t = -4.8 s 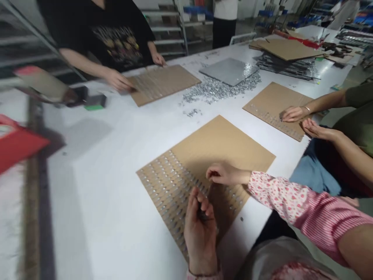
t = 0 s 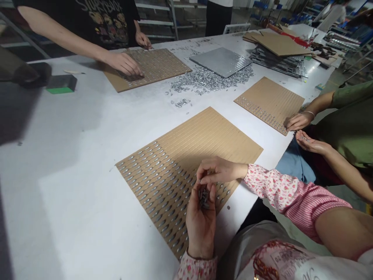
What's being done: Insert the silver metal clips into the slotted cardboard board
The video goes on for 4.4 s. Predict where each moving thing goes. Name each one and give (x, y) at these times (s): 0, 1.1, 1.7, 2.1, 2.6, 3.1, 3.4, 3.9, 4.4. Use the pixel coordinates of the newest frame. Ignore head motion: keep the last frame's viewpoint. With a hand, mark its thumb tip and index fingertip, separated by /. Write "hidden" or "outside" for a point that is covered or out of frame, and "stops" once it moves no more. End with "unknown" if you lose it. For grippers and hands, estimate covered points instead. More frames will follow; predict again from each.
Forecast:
left hand: (196, 189)/(198, 184) (202, 189)/(200, 187) (203, 190)/(204, 183) (202, 189)/(203, 186) (202, 190)/(201, 194) (199, 190)/(200, 183) (200, 191)/(198, 189) (201, 190)/(198, 191) (200, 190)/(201, 183)
right hand: (201, 185)/(199, 185) (197, 179)/(197, 177) (197, 164)/(201, 164) (197, 163)/(201, 162) (205, 192)/(204, 189) (189, 168)/(193, 167) (190, 167)/(195, 165) (202, 191)/(202, 189) (197, 160)/(199, 161)

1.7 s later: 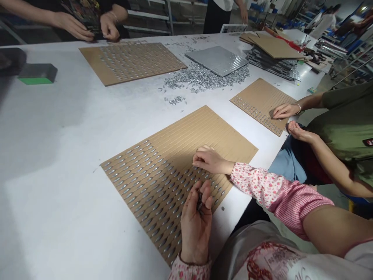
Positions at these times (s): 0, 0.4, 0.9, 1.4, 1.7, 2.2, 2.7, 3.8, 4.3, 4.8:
left hand: (197, 192)/(198, 185) (196, 190)/(197, 187) (196, 192)/(195, 196) (193, 192)/(194, 185) (194, 193)/(191, 191) (195, 192)/(192, 193) (194, 191)/(195, 184) (169, 198)/(188, 180) (190, 192)/(190, 189) (179, 194)/(187, 183)
right hand: (192, 164)/(195, 164) (191, 164)/(196, 163) (199, 194)/(198, 191) (183, 168)/(187, 167) (183, 168)/(189, 165) (196, 193)/(196, 190) (191, 160)/(194, 162) (195, 194)/(197, 190) (180, 163)/(184, 164) (178, 166)/(185, 162)

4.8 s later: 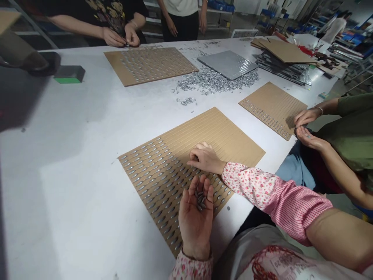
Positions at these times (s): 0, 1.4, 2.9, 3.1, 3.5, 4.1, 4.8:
handful of silver metal clips: (200, 200) (202, 202) (191, 206) (191, 207) (195, 207) stops
left hand: (188, 190)/(195, 180) (195, 192)/(198, 181) (188, 195)/(184, 180) (189, 194)/(186, 183) (193, 190)/(188, 186) (193, 192)/(193, 181) (183, 190)/(192, 178)
right hand: (187, 163)/(193, 160) (196, 157)/(197, 158) (182, 160)/(188, 159) (184, 160)/(190, 159) (184, 161)/(188, 159) (193, 154)/(197, 155) (190, 172)/(192, 170)

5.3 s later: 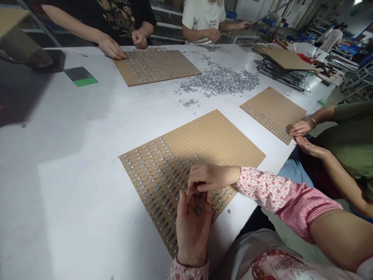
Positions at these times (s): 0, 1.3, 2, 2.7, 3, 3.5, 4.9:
handful of silver metal clips: (198, 206) (196, 206) (196, 207) (191, 209) (190, 209) (191, 209) hidden
left hand: (183, 191)/(193, 183) (174, 194)/(187, 179) (181, 193)/(188, 181) (168, 196)/(184, 181) (172, 194)/(183, 182) (175, 194)/(184, 184) (164, 197)/(178, 183)
right hand: (192, 190)/(194, 190) (193, 201)/(195, 196) (190, 152)/(192, 153) (194, 212)/(195, 206) (185, 156)/(187, 156) (183, 155)/(184, 155) (190, 149)/(189, 149)

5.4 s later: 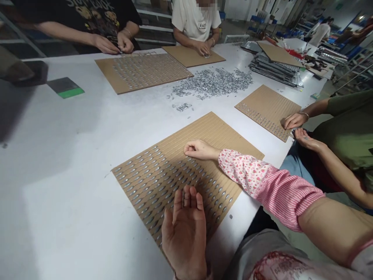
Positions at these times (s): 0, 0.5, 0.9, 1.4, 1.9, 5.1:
left hand: (166, 210)/(177, 193) (173, 209)/(167, 191) (219, 177)/(196, 156) (222, 178)/(198, 158) (221, 186)/(197, 166) unknown
right hand: (187, 155)/(187, 155) (195, 158)/(192, 155) (213, 170)/(205, 151) (212, 170)/(205, 151) (212, 173)/(205, 153) unknown

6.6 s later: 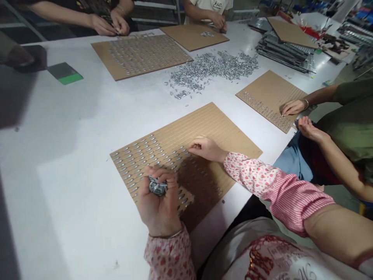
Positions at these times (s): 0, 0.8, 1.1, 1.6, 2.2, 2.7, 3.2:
large handful of silver metal clips: (157, 186) (166, 186) (169, 184) (178, 184) stops
left hand: (148, 178)/(145, 171) (162, 177)/(157, 175) (161, 177)/(160, 173) (169, 171)/(171, 168) (170, 171)/(174, 167) (171, 173)/(170, 171) (168, 171)/(170, 169)
right hand: (189, 151)/(190, 151) (183, 150)/(187, 149) (184, 150)/(187, 149) (186, 154)/(189, 154) (172, 155)/(177, 156) (168, 150)/(168, 152) (167, 153)/(170, 153)

